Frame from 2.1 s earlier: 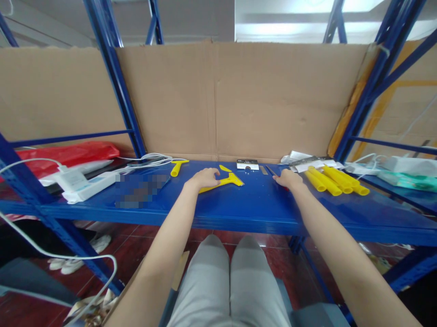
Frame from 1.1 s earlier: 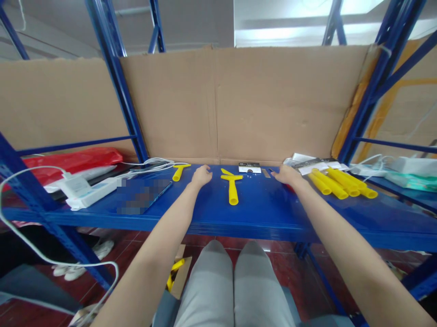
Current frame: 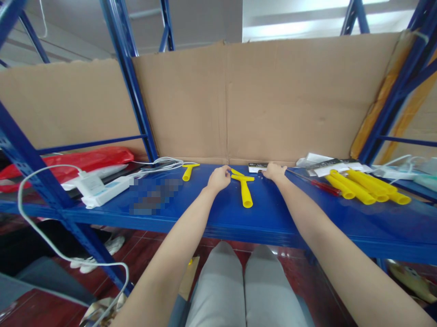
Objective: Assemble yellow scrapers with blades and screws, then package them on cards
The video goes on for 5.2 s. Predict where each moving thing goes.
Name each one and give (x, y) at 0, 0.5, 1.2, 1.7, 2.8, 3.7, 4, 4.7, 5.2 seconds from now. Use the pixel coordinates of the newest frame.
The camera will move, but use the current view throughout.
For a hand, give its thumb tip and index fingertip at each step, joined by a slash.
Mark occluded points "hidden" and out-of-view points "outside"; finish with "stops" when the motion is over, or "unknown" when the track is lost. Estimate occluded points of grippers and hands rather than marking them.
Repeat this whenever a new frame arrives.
yellow scraper: (245, 190) (245, 190) (245, 190) (244, 190) (226, 170) (225, 167) (225, 168) (252, 176) (253, 177)
black and white packaging card: (257, 166) (264, 155) (269, 140) (266, 149) (254, 159) (244, 170) (242, 169) (244, 166) (245, 166)
left hand: (226, 174)/(230, 170) (226, 174)/(231, 170) (233, 174)/(235, 174) (247, 185)/(240, 185) (226, 158)/(229, 164) (232, 160)/(236, 165) (231, 162)/(237, 165) (240, 169)/(242, 168) (240, 168)/(241, 167)
right hand: (262, 171)/(269, 165) (263, 159)/(273, 160) (274, 144)/(278, 146) (273, 151)/(275, 153) (261, 153)/(263, 159) (251, 161)/(256, 166) (252, 161)/(255, 167) (256, 163)/(258, 170) (257, 167)/(256, 167)

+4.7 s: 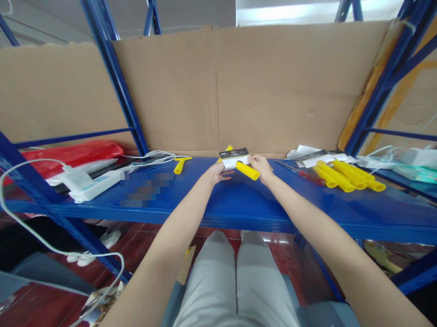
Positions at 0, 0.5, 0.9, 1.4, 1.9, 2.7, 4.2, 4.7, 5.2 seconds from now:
yellow scraper: (243, 168) (243, 169) (245, 170) (242, 171) (236, 167) (231, 167) (249, 176) (247, 172) (290, 143)
black and white packaging card: (234, 158) (235, 159) (236, 158) (234, 159) (228, 158) (218, 158) (237, 154) (236, 151) (289, 126)
left hand: (231, 161)/(234, 160) (232, 161)/(232, 159) (221, 148)/(234, 156) (233, 160)/(233, 157) (227, 158)/(224, 156) (217, 158)/(212, 155) (245, 162)/(245, 156) (242, 161)/(238, 149) (244, 169)/(245, 153)
right hand: (247, 156)/(249, 162) (247, 159)/(247, 160) (249, 159)/(249, 159) (245, 160)/(247, 159) (233, 168)/(238, 158) (237, 172)/(237, 167) (242, 170)/(240, 152) (240, 170)/(236, 153) (284, 142)/(287, 132)

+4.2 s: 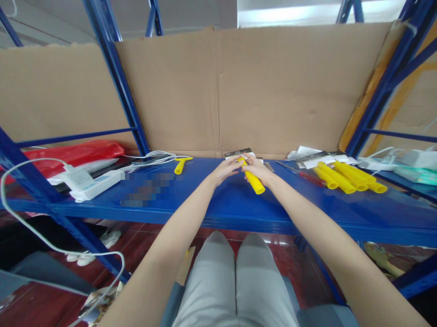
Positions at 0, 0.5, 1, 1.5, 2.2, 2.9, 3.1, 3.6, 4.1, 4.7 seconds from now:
yellow scraper: (250, 176) (248, 173) (289, 143) (334, 169) (348, 169) (331, 169) (340, 170) stops
black and white packaging card: (238, 154) (237, 151) (288, 126) (324, 156) (321, 152) stops
yellow scraper: (181, 164) (181, 164) (181, 164) (181, 164) (181, 164) (181, 164) (181, 164) (186, 162) (191, 161) (220, 167)
left hand: (245, 162)/(246, 157) (243, 161)/(239, 149) (244, 169)/(246, 154) (239, 174)/(243, 167) (240, 174)/(244, 168) (242, 175)/(248, 169) (238, 174)/(248, 169) (189, 159)/(191, 159) (191, 170)/(190, 168) (215, 177)/(216, 174)
right hand: (242, 170)/(241, 152) (240, 171)/(237, 154) (285, 142)/(288, 132) (324, 163)/(324, 165) (326, 161)/(324, 159) (325, 160)/(329, 154) (327, 160)/(331, 149) (331, 156)/(325, 147) (324, 157)/(325, 145) (314, 154)/(304, 149)

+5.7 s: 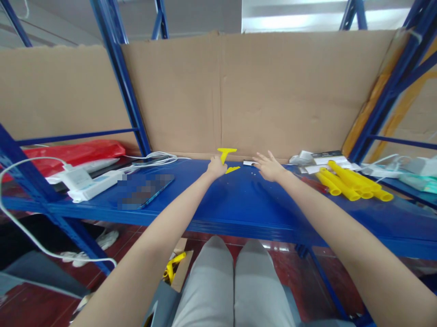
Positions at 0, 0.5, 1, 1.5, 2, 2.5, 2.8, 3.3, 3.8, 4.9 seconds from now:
yellow scraper: (229, 164) (234, 160) (235, 170) (235, 169) (234, 168) (235, 177) stops
right hand: (260, 169)/(252, 166) (259, 174)/(255, 174) (261, 176)/(252, 177) (261, 176)/(252, 175) (261, 177)/(252, 176) (261, 177)/(254, 177) (263, 175)/(256, 174) (278, 174)/(274, 173) (270, 173)/(273, 176) (273, 174)/(270, 172)

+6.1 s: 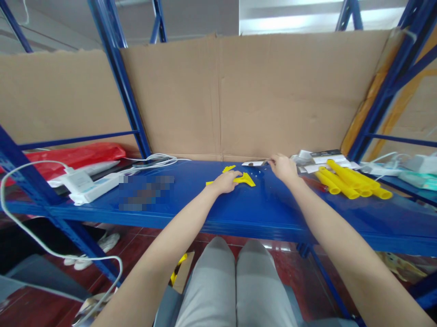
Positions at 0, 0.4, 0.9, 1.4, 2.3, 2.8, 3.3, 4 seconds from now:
thin metal blade: (265, 163) (268, 166) (271, 161) (268, 163) (272, 159) (261, 160) (249, 171) (248, 171)
white and black packaging card: (253, 163) (253, 167) (255, 164) (258, 162) (244, 163) (250, 163) stops
left hand: (236, 183)/(243, 175) (237, 183)/(242, 177) (237, 183)/(242, 177) (252, 173)/(256, 170) (262, 169)/(262, 165) (245, 163)/(251, 162) (243, 182)/(249, 178) (238, 178)/(247, 169)
right hand: (270, 160)/(268, 161) (273, 162)/(271, 162) (276, 159)/(273, 159) (273, 161)/(270, 161) (277, 157)/(274, 157) (271, 161)/(267, 160) (257, 172)/(251, 172) (256, 178)/(247, 177)

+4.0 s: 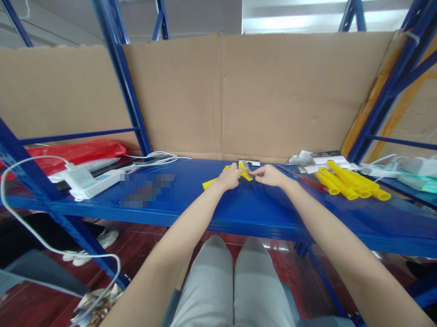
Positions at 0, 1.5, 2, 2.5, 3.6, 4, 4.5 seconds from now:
yellow scraper: (232, 176) (235, 177) (235, 177) (235, 178) (236, 179) (239, 182) (240, 182)
thin metal blade: (248, 171) (254, 174) (254, 173) (254, 174) (256, 177) (261, 181) (261, 180)
left hand: (238, 177)/(247, 169) (244, 179)/(254, 173) (242, 178)/(253, 177) (242, 178)/(253, 172) (245, 182)/(254, 179) (249, 185)/(260, 182) (250, 183)/(261, 180)
right hand: (257, 177)/(247, 176) (251, 176)/(255, 173) (249, 177)/(255, 177) (248, 179)/(258, 180) (251, 182)/(258, 183) (252, 172)/(260, 175) (252, 169)/(260, 174)

